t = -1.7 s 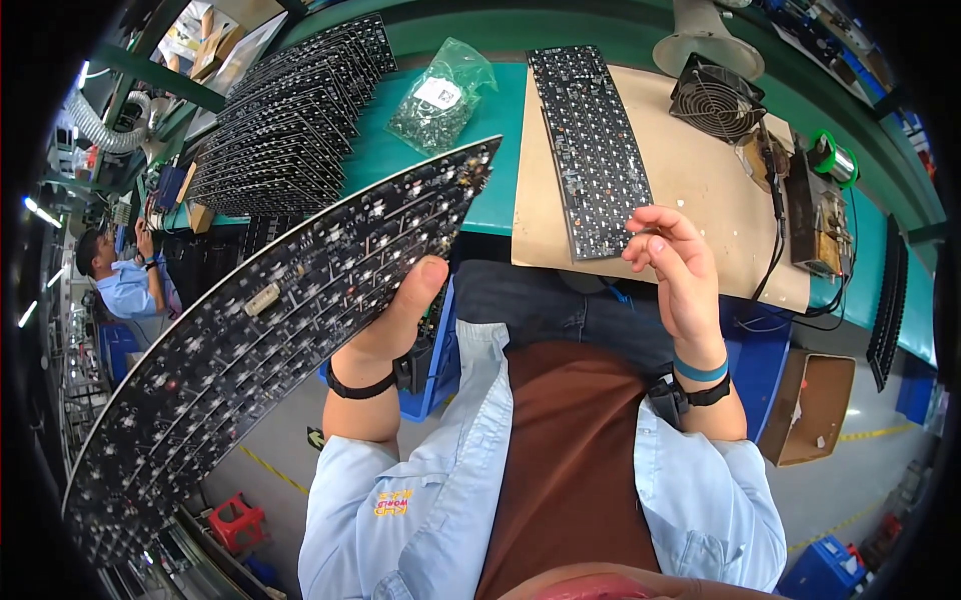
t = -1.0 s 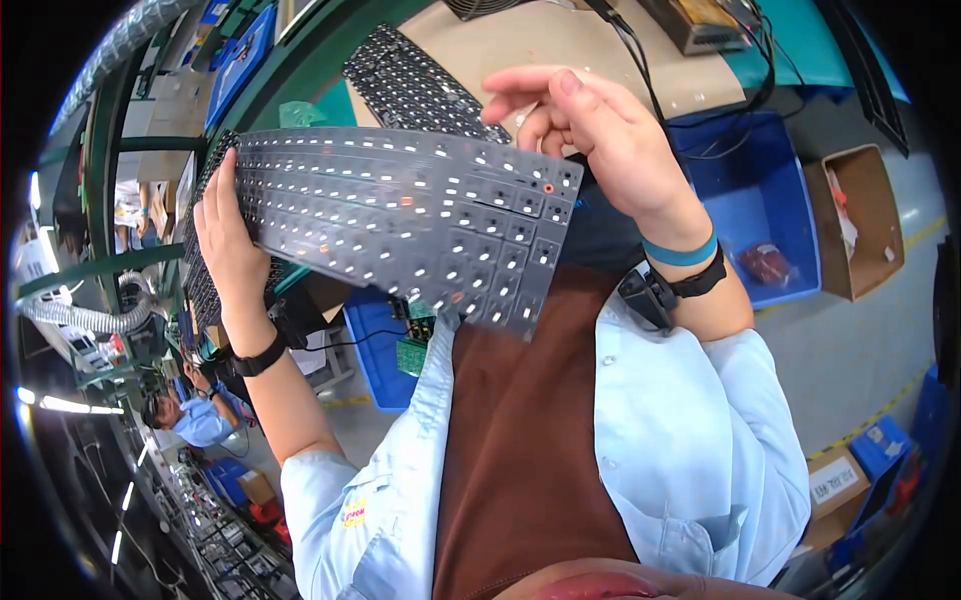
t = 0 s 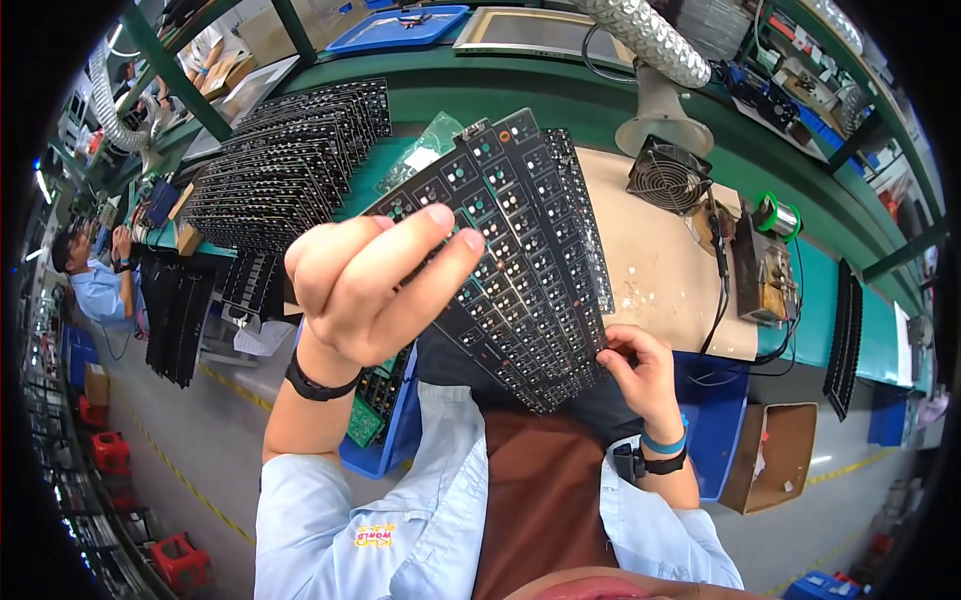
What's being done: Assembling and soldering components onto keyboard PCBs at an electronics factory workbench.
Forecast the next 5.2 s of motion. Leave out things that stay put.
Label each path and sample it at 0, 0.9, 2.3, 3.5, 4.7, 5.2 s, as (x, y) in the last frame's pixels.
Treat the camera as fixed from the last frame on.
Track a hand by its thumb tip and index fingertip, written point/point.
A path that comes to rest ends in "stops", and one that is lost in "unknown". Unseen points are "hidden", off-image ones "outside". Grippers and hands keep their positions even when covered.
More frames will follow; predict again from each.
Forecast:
black keyboard PCB: (503, 270) (523, 316) (544, 330) (522, 303) (480, 341) (483, 326)
left hand: (450, 250)/(472, 241) (495, 330)/(514, 355) (493, 348)/(514, 375) (472, 330)/(464, 361) (561, 439)/(582, 436) (564, 425)/(589, 417)
right hand: (601, 355)/(603, 337) (601, 350)/(605, 339) (592, 354)/(594, 345) (623, 310)/(647, 286) (689, 333)/(689, 319) (690, 329)/(683, 324)

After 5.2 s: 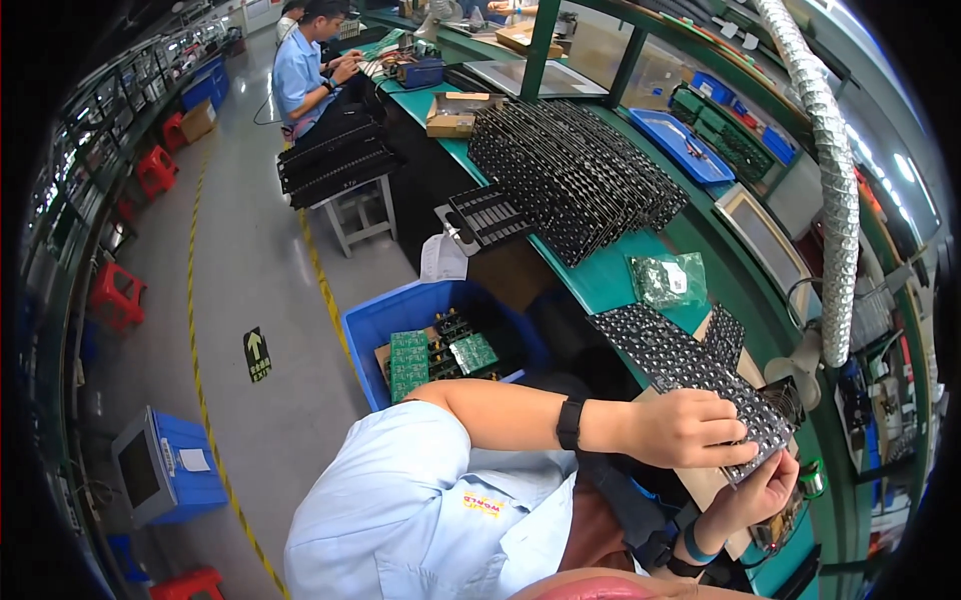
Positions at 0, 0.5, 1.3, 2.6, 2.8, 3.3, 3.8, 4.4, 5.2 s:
black keyboard PCB: (694, 375) (696, 373) (687, 325) (594, 325) (583, 323) (502, 276) (508, 289) (563, 306) (591, 285)
left hand: (721, 453)/(748, 448) (735, 431)/(770, 419) (671, 290)/(674, 256) (566, 350)/(572, 331) (563, 346)/(568, 322) (480, 313)/(480, 283) (483, 324)/(485, 304) (530, 327)/(535, 315) (574, 301)/(581, 277)
right hand: (778, 454)/(774, 450) (760, 451)/(775, 437) (677, 429)/(676, 418) (589, 338)/(594, 323) (590, 347)/(593, 333) (677, 371)/(680, 363) (640, 397)/(640, 393) (701, 469)/(709, 463) (717, 432)/(730, 430)

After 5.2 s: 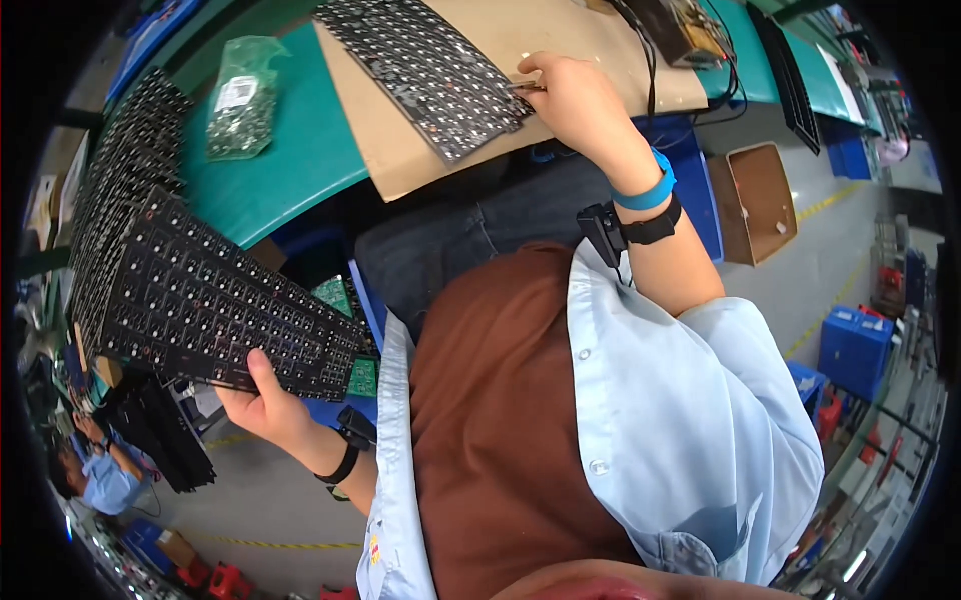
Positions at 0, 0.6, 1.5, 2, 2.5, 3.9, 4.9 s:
black keyboard PCB: (233, 315) (218, 246) (244, 187) (266, 183) (266, 186) (250, 114) (215, 209)
black keyboard PCB: (420, 67) (406, 64) (393, 61) (387, 65) (375, 67) outside (719, 54)
small thin metal tool: (522, 84) (517, 129) (569, 183) (546, 163) (527, 154) hidden hidden
left hand: (253, 350)/(223, 331) (248, 298)/(217, 279) (228, 238)/(223, 214) (237, 238)/(237, 203) (236, 241)/(235, 204) (251, 181)/(225, 163) (212, 284)/(198, 249)
right hand: (527, 89)/(535, 66) (529, 117)/(513, 103) (551, 155)/(531, 138) (537, 148)/(515, 126) (520, 133)/(499, 119) outside unknown

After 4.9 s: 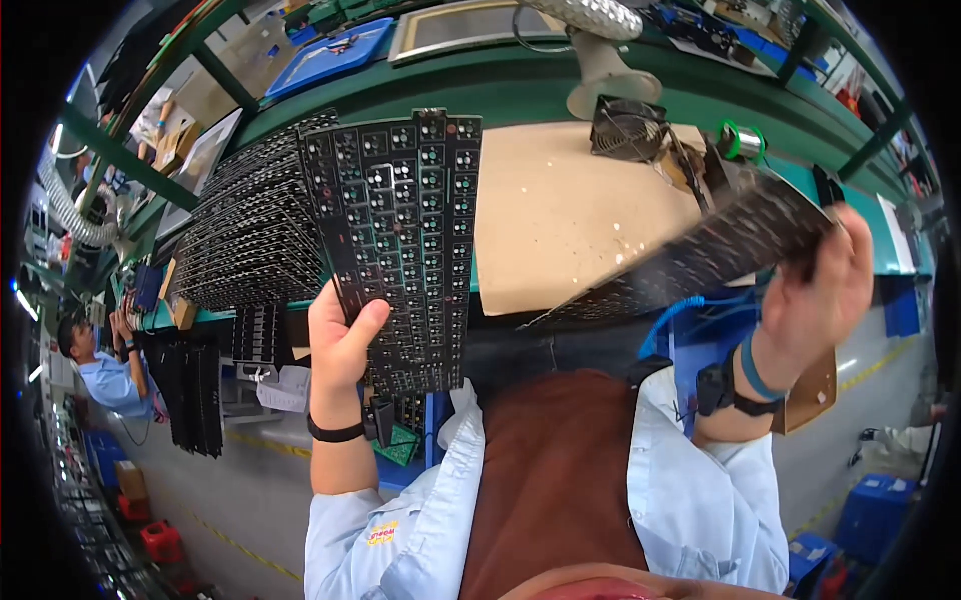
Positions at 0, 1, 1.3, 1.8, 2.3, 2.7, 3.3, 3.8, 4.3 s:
black keyboard PCB: (402, 255) (420, 264) (411, 276) (410, 281) (416, 277) (421, 270) (422, 265) (423, 261) (429, 268)
black keyboard PCB: (698, 258) (531, 245) (527, 254) (524, 255) (531, 255) (537, 249) stops
left hand: (381, 301)/(377, 273) (397, 290)/(395, 261) (393, 295)/(393, 267) (389, 300)/(392, 275) (396, 295)/(396, 270) (404, 292)/(404, 263) unknown
right hand: (842, 233)/(831, 210) (566, 118)/(562, 120) (559, 121)/(555, 119) (558, 124)/(554, 118) (568, 123)/(565, 116) (576, 121)/(572, 114) (581, 117)/(575, 114) (579, 115)/(574, 111) (582, 132)/(568, 122)

